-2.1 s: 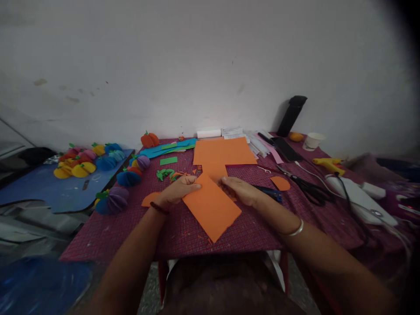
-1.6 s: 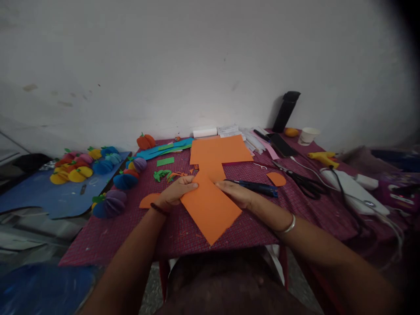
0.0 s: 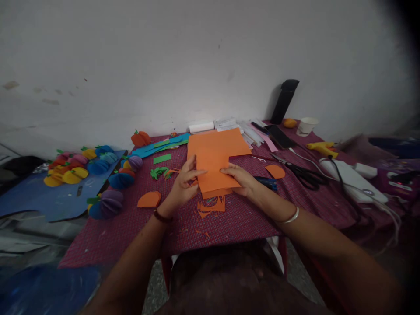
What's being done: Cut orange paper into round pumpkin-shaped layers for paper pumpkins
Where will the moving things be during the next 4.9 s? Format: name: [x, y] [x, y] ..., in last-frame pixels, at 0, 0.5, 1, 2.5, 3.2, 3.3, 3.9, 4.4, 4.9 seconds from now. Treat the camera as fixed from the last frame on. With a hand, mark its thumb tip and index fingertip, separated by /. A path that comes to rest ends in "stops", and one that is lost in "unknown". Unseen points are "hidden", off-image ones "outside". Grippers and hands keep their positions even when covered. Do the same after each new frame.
orange paper sheet: [214, 173] [205, 166] [210, 170] [216, 176] [212, 191] [212, 191] [212, 194] [212, 195] [205, 189]
left hand: [203, 183]/[206, 174] [196, 171]/[195, 175] [194, 172]/[195, 176] [203, 181]/[200, 187] [212, 188]/[208, 195] [211, 187]/[206, 195] [212, 187]/[205, 194] [212, 186]/[205, 195] [202, 177]/[199, 185]
right hand: [221, 173]/[218, 167] [224, 163]/[222, 161] [221, 169]/[217, 168] [224, 167]/[232, 175] [214, 183]/[224, 189] [214, 182]/[222, 188] [217, 179]/[222, 186] [215, 181]/[219, 181] [212, 180]/[212, 180]

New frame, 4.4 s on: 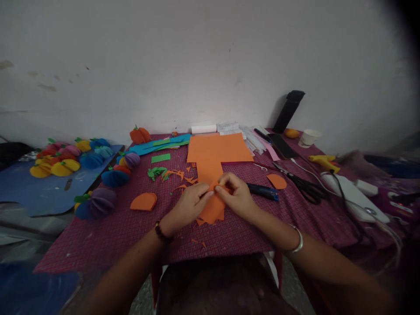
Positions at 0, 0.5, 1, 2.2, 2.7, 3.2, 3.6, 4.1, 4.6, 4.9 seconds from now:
orange paper sheet: [212, 202] [205, 194] [207, 184] [212, 186] [200, 179] [207, 185] [214, 176] [192, 172] [181, 171] [181, 171]
blue and black utility knife: [259, 190] [259, 190] [259, 190] [259, 190] [259, 190] [259, 190] [259, 190] [250, 186] [238, 206] [231, 211]
left hand: [213, 192]/[205, 201] [203, 182]/[199, 189] [202, 177]/[196, 186] [212, 187]/[212, 182] [200, 179]/[197, 175] [202, 189]/[206, 187] [196, 178]/[197, 168] [195, 178]/[196, 171] [183, 173]/[183, 169] [184, 174]/[183, 169]
right hand: [217, 187]/[220, 187] [213, 186]/[213, 185] [208, 192]/[205, 189] [216, 181]/[215, 181] [208, 192]/[218, 199] [222, 173]/[214, 177] [218, 182]/[215, 180] [240, 190]/[235, 176] [231, 192]/[223, 194] [222, 200]/[218, 204]

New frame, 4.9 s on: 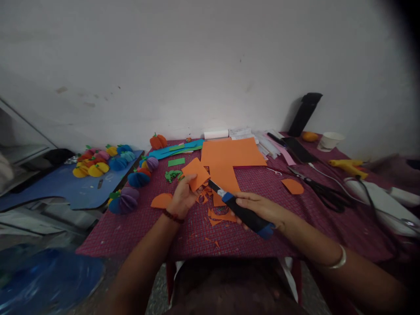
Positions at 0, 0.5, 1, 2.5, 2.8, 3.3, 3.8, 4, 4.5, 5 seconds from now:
orange paper sheet: [196, 173] [205, 177] [208, 181] [215, 189] [215, 187] [216, 190] [216, 191] [218, 194] [218, 195] [214, 192]
blue and black utility knife: [243, 211] [244, 212] [247, 214] [249, 216] [250, 214] [250, 213] [248, 211] [250, 211] [249, 211] [259, 194]
left hand: [198, 176]/[197, 171] [209, 180]/[209, 176] [212, 184]/[212, 179] [217, 193]/[219, 189] [212, 182]/[216, 186] [213, 185]/[219, 189] [214, 186]/[219, 188] [218, 189]/[222, 192] [217, 188]/[220, 191] [214, 187]/[218, 189]
right hand: [235, 201]/[230, 205] [233, 201]/[229, 201] [238, 203]/[234, 204] [238, 203]/[234, 207] [238, 203]/[235, 207] [238, 203]/[234, 205] [238, 201]/[236, 205] [238, 200]/[236, 204] [239, 200]/[235, 201] [252, 187]/[248, 186]

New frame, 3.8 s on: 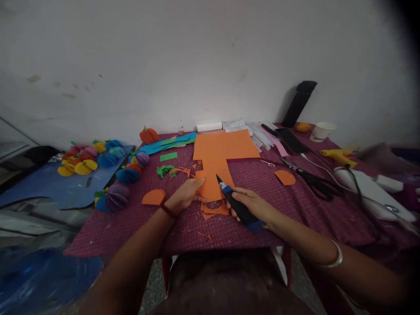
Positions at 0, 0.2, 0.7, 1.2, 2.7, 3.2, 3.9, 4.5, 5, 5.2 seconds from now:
orange paper sheet: [209, 185] [211, 188] [210, 189] [207, 186] [210, 188] [211, 178] [211, 181] [213, 181] [221, 174] [221, 169]
orange paper rectangle: hidden hidden hidden [227, 185] hidden hidden hidden hidden [216, 193] [224, 190]
blue and black utility knife: [239, 205] [241, 205] [240, 204] [251, 187] [266, 188] stops
left hand: [207, 180]/[212, 182] [210, 183]/[214, 185] [210, 182]/[213, 185] [206, 181]/[210, 183] [213, 197]/[215, 191] [207, 183]/[209, 180] [204, 187]/[208, 182] [203, 184]/[208, 181] [201, 185]/[208, 179] [203, 189]/[208, 177]
right hand: [230, 195]/[228, 198] [230, 194]/[228, 197] [231, 193]/[227, 195] [244, 180]/[241, 178] [218, 193]/[215, 189] [222, 179]/[221, 174] [221, 185]/[218, 179] [222, 187]/[217, 177] [221, 180]/[220, 176] [223, 179]/[220, 173]

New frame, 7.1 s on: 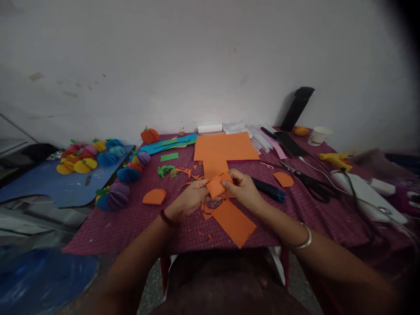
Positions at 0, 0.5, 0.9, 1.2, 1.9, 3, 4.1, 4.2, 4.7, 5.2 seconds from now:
orange paper sheet: [219, 185] [219, 186] [219, 186] [221, 184] [223, 185] [225, 188] [218, 188] [219, 187] [222, 195] [219, 188]
left hand: [220, 187]/[225, 185] [222, 196]/[226, 192] [218, 183]/[216, 195] [215, 181]/[210, 195] [216, 184]/[216, 199] [217, 192]/[212, 203] [217, 185]/[214, 190] [217, 185]/[215, 191] [220, 193]/[218, 195] [215, 185]/[217, 184]
right hand: [223, 182]/[228, 184] [224, 183]/[230, 185] [224, 182]/[233, 186] [227, 177]/[233, 184] [229, 178]/[237, 185] [231, 180]/[241, 190] [222, 184]/[223, 179] [219, 187]/[224, 187] [220, 185]/[223, 192] [220, 183]/[230, 193]

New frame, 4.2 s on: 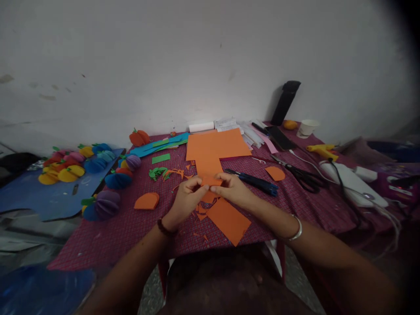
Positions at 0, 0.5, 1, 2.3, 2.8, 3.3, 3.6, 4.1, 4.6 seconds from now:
orange paper sheet: [210, 188] [213, 196] [210, 189] [189, 195] [180, 195] [180, 195] [180, 195] hidden hidden
orange paper rectangle: [229, 220] [229, 220] [229, 220] [229, 220] [231, 222] [216, 199] [206, 185] [220, 182] [212, 180]
left hand: [209, 185]/[207, 191] [212, 192]/[211, 195] [207, 185]/[209, 184] [193, 186]/[191, 188] [187, 179]/[187, 174] [215, 197]/[205, 206] [203, 187]/[207, 189] [207, 190]/[210, 173] [206, 182]/[208, 185]
right hand: [211, 187]/[216, 186] [212, 184]/[216, 191] [212, 183]/[223, 191] [219, 217]/[211, 208] [223, 223]/[216, 211] [216, 191]/[216, 190] [226, 174]/[215, 171] [218, 178]/[213, 175] [211, 186]/[210, 187]

